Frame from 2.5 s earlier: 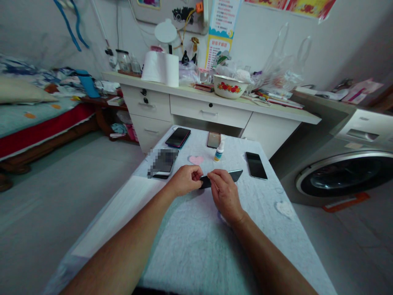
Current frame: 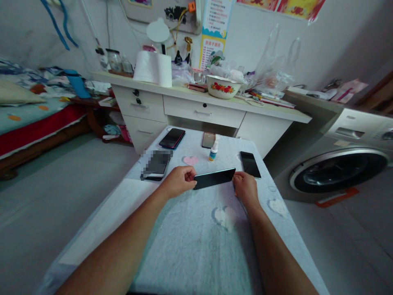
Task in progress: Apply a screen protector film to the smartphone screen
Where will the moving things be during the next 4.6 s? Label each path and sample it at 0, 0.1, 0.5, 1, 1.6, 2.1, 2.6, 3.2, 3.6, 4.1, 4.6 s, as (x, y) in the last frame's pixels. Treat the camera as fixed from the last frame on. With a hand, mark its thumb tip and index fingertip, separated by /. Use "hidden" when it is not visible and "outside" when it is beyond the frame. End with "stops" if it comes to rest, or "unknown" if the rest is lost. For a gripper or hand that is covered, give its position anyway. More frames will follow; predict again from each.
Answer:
light blue smartphone: (214, 179) (214, 179) (214, 178) (215, 177) (215, 184) (213, 187) stops
small orange cloth: hidden hidden hidden (237, 188) (240, 191) (236, 189) (236, 187) (221, 196) (218, 199) (221, 200) (233, 185)
left hand: (195, 184)/(194, 182) (195, 183)/(194, 182) (195, 184)/(194, 182) (192, 183)/(194, 181) (189, 192)/(195, 188) (185, 192)/(195, 189) (186, 189)/(197, 184) (210, 185)/(211, 179) (209, 185)/(208, 187) (208, 183)/(208, 185) (207, 181)/(209, 185)
right hand: (236, 177)/(231, 176) (236, 178)/(231, 177) (237, 175)/(234, 173) (236, 170)/(235, 169) (235, 177)/(234, 177) (235, 183)/(232, 184) (233, 178)/(229, 179) (215, 182)/(218, 182) (210, 185)/(208, 180) (210, 186)/(211, 187) (233, 170)/(232, 172)

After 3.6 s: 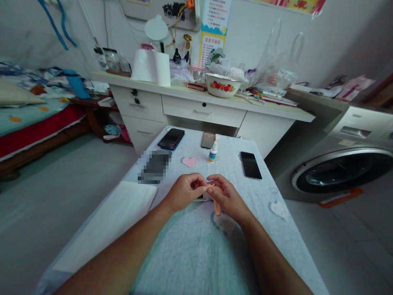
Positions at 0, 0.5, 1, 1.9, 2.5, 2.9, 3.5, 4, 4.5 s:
small orange cloth: (216, 202) (219, 203) (232, 187) (233, 186) (233, 186) (232, 186) (223, 179) (222, 182) (224, 184)
small white spray bottle with blue label: (212, 152) (212, 152) (212, 152) (215, 149) (195, 148) (197, 159) (203, 164) (207, 171) (209, 171)
left hand: (208, 188)/(206, 190) (207, 186)/(207, 187) (204, 185)/(206, 190) (221, 152)/(215, 143) (197, 142)/(200, 147) (200, 155)/(203, 154) (208, 166)/(209, 151) (212, 176)/(212, 172) (213, 176)/(217, 173)
right hand: (208, 188)/(207, 183) (209, 189)/(209, 189) (232, 172)/(232, 174) (233, 171)/(232, 173) (232, 170)/(233, 173) (232, 171)/(231, 169) (214, 165)/(217, 161) (216, 166)/(217, 169) (218, 166)/(219, 170)

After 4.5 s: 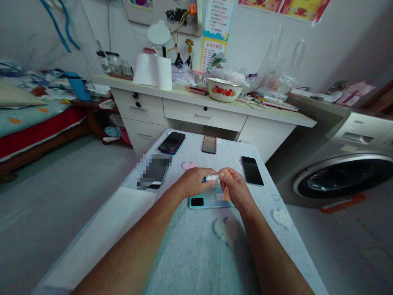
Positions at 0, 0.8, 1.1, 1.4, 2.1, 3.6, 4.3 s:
small orange cloth: (226, 192) (230, 176) (231, 180) (229, 185) (225, 188) stops
small white spray bottle with blue label: (210, 178) (206, 168) (205, 165) (206, 165) (209, 171) (215, 174) (215, 175)
left hand: (215, 183)/(218, 180) (210, 171)/(213, 163) (205, 169)/(210, 157) (209, 171)/(212, 156) (212, 177)/(219, 164) (213, 180)/(222, 167) (212, 180)/(221, 170)
right hand: (220, 173)/(221, 177) (231, 176)/(228, 173) (231, 176)/(232, 169) (228, 172)/(228, 164) (224, 174)/(223, 176) stops

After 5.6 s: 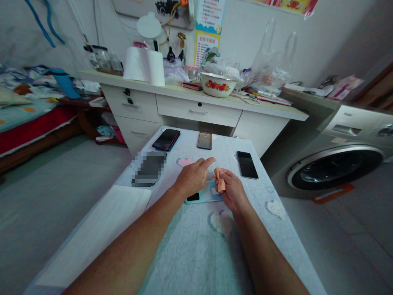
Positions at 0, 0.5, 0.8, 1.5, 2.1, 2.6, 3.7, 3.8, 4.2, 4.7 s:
small orange cloth: (220, 182) (220, 182) (221, 182) (221, 181) (233, 181) (226, 170) (225, 178) (223, 179) stops
small white spray bottle with blue label: (209, 168) (210, 167) (210, 167) (209, 169) (203, 161) (206, 162) (210, 169) stops
left hand: (206, 172)/(214, 161) (205, 170)/(214, 159) (206, 170)/(214, 159) (204, 172)/(213, 162) (201, 168)/(205, 155) (205, 168)/(210, 155) (207, 176)/(214, 163) (208, 177)/(215, 163) (206, 176)/(212, 166) (206, 176)/(213, 166)
right hand: (218, 171)/(218, 172) (218, 172)/(218, 172) (219, 171)/(219, 172) (220, 171)/(220, 171) (231, 167)/(235, 167) (226, 168)/(224, 165) (221, 163)/(221, 160) (219, 164)/(219, 161) (218, 166)/(217, 164) (217, 167)/(217, 165)

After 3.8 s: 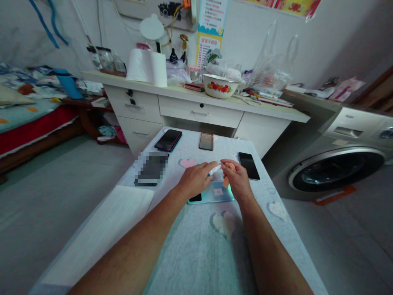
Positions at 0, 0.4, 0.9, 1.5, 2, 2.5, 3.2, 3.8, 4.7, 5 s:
small orange cloth: (226, 180) (225, 182) (225, 183) (232, 173) (231, 179) (228, 185) (227, 186) (220, 196) (214, 198) (220, 196)
small white spray bottle with blue label: (213, 171) (212, 171) (211, 171) (202, 158) (204, 153) (210, 151) (212, 152) stops
left hand: (210, 178)/(217, 164) (208, 177)/(214, 167) (208, 177)/(216, 168) (204, 161)/(206, 152) (207, 158)/(208, 154) (213, 155)/(213, 151) (209, 158)/(209, 147) (214, 182)/(214, 179) (209, 182)/(209, 182) (210, 182)/(210, 182)
right hand: (222, 166)/(221, 162) (220, 167)/(220, 165) (220, 168)/(219, 166) (237, 163)/(234, 162) (232, 167)/(234, 165) (229, 173)/(226, 172) (226, 176)/(226, 175) (216, 182)/(215, 184) (211, 185)/(211, 183) (211, 185)/(214, 182)

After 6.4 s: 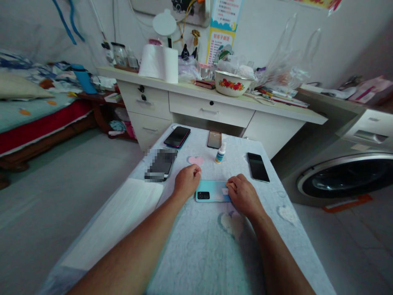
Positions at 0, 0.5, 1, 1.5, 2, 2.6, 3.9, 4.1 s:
small orange cloth: (230, 185) (228, 186) (216, 187) (235, 184) (224, 183) (224, 184) (226, 184) (228, 184)
left hand: (198, 174)/(201, 174) (198, 175)/(201, 175) (199, 175)/(202, 177) (202, 182)/(202, 181) (203, 208)/(205, 183) (201, 205)/(204, 185) (194, 169)/(199, 168) (193, 167)/(198, 166)
right hand: (230, 185)/(227, 186) (228, 183)/(226, 186) (216, 185)/(214, 187) (235, 181)/(233, 184) (225, 181)/(222, 183) (225, 182)/(221, 183) (226, 182)/(223, 184) (228, 181)/(225, 184)

